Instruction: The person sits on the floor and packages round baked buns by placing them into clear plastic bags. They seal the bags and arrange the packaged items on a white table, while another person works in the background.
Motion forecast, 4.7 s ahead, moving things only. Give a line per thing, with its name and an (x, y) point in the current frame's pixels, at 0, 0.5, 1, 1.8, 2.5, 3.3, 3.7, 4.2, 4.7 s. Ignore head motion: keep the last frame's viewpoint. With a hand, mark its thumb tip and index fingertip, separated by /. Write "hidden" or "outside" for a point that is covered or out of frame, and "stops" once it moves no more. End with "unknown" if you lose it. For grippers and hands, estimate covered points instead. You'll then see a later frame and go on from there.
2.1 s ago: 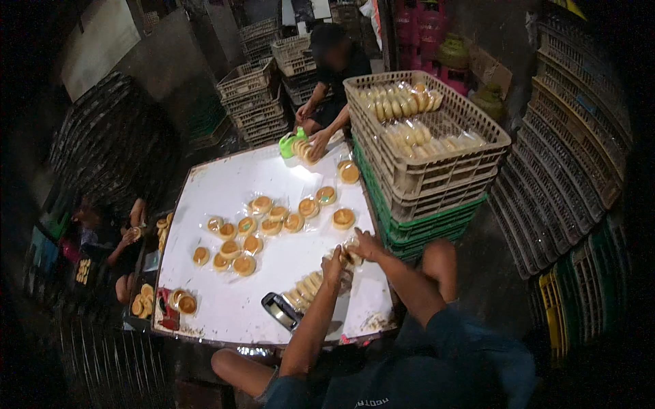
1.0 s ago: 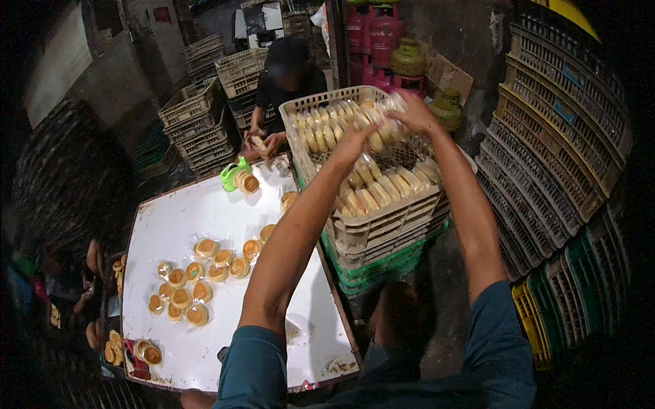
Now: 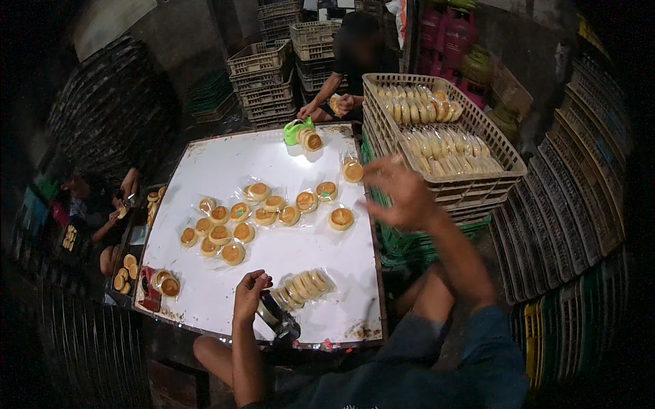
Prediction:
left hand: (264, 275)/(264, 272) (265, 288)/(259, 280) (278, 295)/(268, 283) (280, 296)/(269, 284) (282, 300)/(270, 286) (281, 303)/(268, 287) (283, 305)/(270, 289) (282, 305)/(267, 287) (279, 299)/(259, 283)
right hand: (365, 201)/(369, 178) (420, 264)/(430, 255) (420, 275)/(426, 262) (427, 284)/(428, 280) (426, 280)/(428, 275) (424, 286)/(425, 277) (423, 288)/(426, 279) (416, 288)/(426, 281) (402, 302)/(413, 284)

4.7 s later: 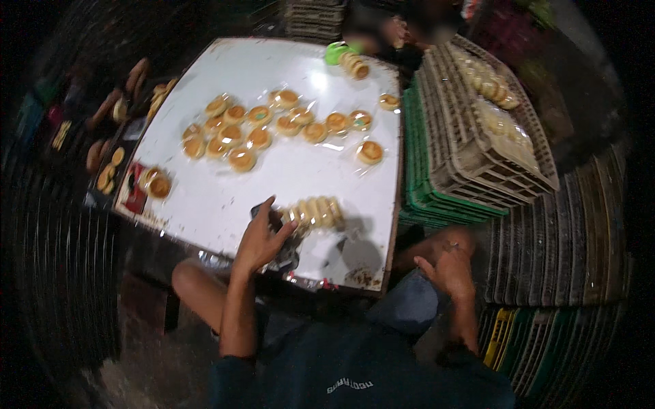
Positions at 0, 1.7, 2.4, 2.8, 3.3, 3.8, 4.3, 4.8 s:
row of bagged buns: (312, 213) (510, 32) (479, 86) stops
pile of bagged buns: (250, 125) (250, 125) (250, 125) (250, 125) (250, 125) (250, 125) (250, 128) (282, 125)
left hand: (294, 224)/(271, 200) (470, 26)/(451, 8) (467, 61)/(454, 52) (228, 225)/(211, 208) (174, 284)/(154, 273) (187, 173)/(170, 161) (194, 123)/(174, 132) (251, 121)/(245, 117)
right hand: (421, 261)/(435, 246) (481, 34)/(515, 31) (477, 77)/(483, 86) (480, 75)/(491, 75) (480, 97)/(486, 79) (479, 161)/(498, 144) (486, 164)/(511, 152) (483, 170)/(511, 157)

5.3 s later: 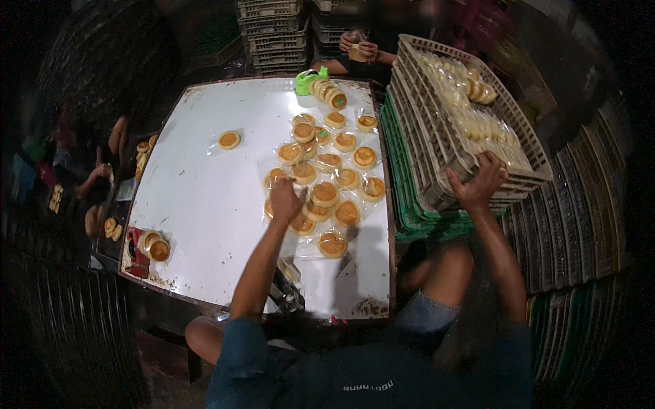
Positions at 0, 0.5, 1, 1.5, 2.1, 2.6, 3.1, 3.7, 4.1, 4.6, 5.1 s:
round bun in clear bag: (332, 244) (336, 242) (337, 254) (308, 267) (333, 296) (331, 302) (365, 301) (359, 293) (341, 236) (315, 262) (315, 281)
left hand: (310, 192)/(298, 183) (338, 255)/(325, 236) (260, 241)/(299, 234) (311, 270)/(302, 252) (333, 293)/(330, 276) (334, 296)/(335, 284) (329, 278)/(324, 267) (331, 287)/(319, 273) (305, 264)/(305, 264) (315, 275)/(310, 258) (307, 267)/(311, 264)
right hand: (450, 171)/(479, 153) (433, 180)/(469, 153) (335, 261)/(335, 224) (320, 289)/(332, 262) (325, 274)/(332, 249) (340, 263)/(337, 242) (331, 255)/(334, 252) (358, 283)/(359, 278) (341, 244)/(353, 234) (348, 262)/(347, 226) (324, 265)/(323, 259)

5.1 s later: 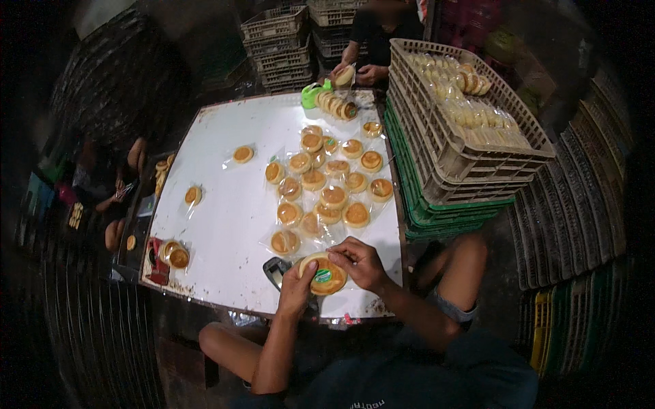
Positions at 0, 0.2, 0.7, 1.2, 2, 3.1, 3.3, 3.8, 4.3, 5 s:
round bun in clear bag: (323, 274) (322, 273) (326, 279) (331, 281) (339, 293) (285, 278) (286, 277) (290, 275) (314, 283) (307, 272)
left hand: (316, 262)/(321, 260) (306, 259)/(316, 257) (297, 256)/(308, 250) (329, 269)/(319, 252) (328, 269)/(328, 274) (279, 267)/(280, 258) (278, 267)/(280, 257) (291, 272)/(290, 257) (325, 297)/(323, 265) (293, 250)/(283, 244)
right hand: (332, 259)/(332, 254) (331, 259)/(332, 254) (338, 254)/(341, 246) (334, 259)/(324, 259) (336, 266)/(343, 266) (297, 301)/(302, 301) (300, 304)/(307, 307) (325, 303)/(333, 304) (324, 283)/(338, 277) (310, 284)/(316, 262)

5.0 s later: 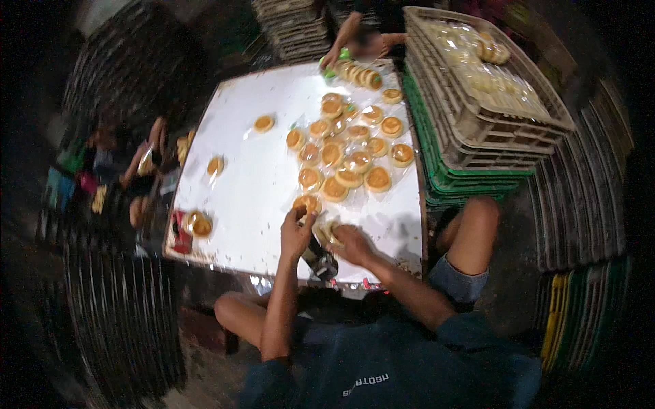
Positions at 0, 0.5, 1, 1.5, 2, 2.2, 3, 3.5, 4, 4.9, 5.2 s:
round bun in clear bag: (306, 207) (306, 203) (348, 234) (367, 256) (344, 248) (342, 246) (347, 253) (332, 244) (328, 248) (301, 229) (309, 228)
left hand: (316, 211)/(306, 205) (311, 189)/(303, 189) (337, 218)/(325, 199) (366, 238)/(368, 234) (314, 222)/(331, 217) (324, 229)/(334, 221) (336, 233)/(337, 237) (321, 226)/(324, 233) (322, 234)/(319, 233) (284, 222)/(290, 214) (306, 231)/(305, 214)
right hand: (332, 246)/(338, 224) (328, 254)/(332, 225) (350, 233)/(354, 211) (371, 219)/(373, 211) (358, 221)/(366, 201) (341, 238)/(348, 209) (347, 231)/(348, 225) (342, 237)/(356, 242) (333, 244)/(332, 235) (320, 267)/(326, 268) (350, 259)/(358, 259)

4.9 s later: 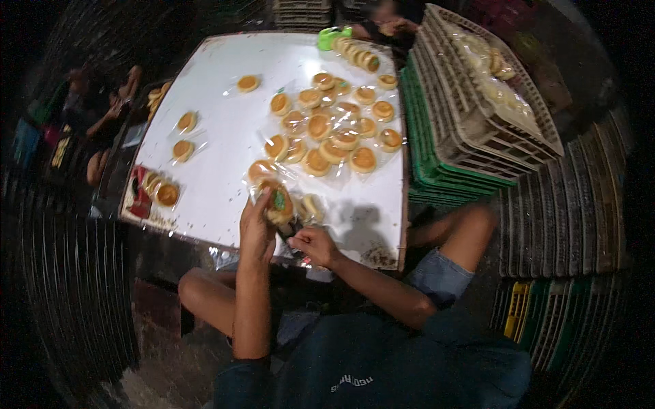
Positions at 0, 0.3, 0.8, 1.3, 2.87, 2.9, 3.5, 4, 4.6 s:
round bun in clear bag: (277, 202) (285, 204) (322, 229) (324, 202) hidden hidden hidden hidden hidden
round bun in clear bag: (263, 172) (263, 172) (263, 172) (271, 172) (329, 208) (326, 210) (320, 215) (326, 228) (325, 233)
left hand: (266, 192)/(270, 184) (290, 204)/(289, 186) (327, 229)/(330, 211) (279, 177)/(274, 177) (326, 206)/(326, 197) (326, 208)/(326, 199) (309, 203)/(304, 191) (311, 198)/(318, 195) (319, 202)/(305, 184)
right hand: (292, 246)/(298, 248) (325, 240)/(332, 241) (328, 227)/(342, 215) (321, 211)/(329, 189) (347, 203)/(339, 198) (344, 203)/(337, 197) (328, 213)/(324, 208) (345, 200)/(346, 203) (330, 211)/(320, 204)

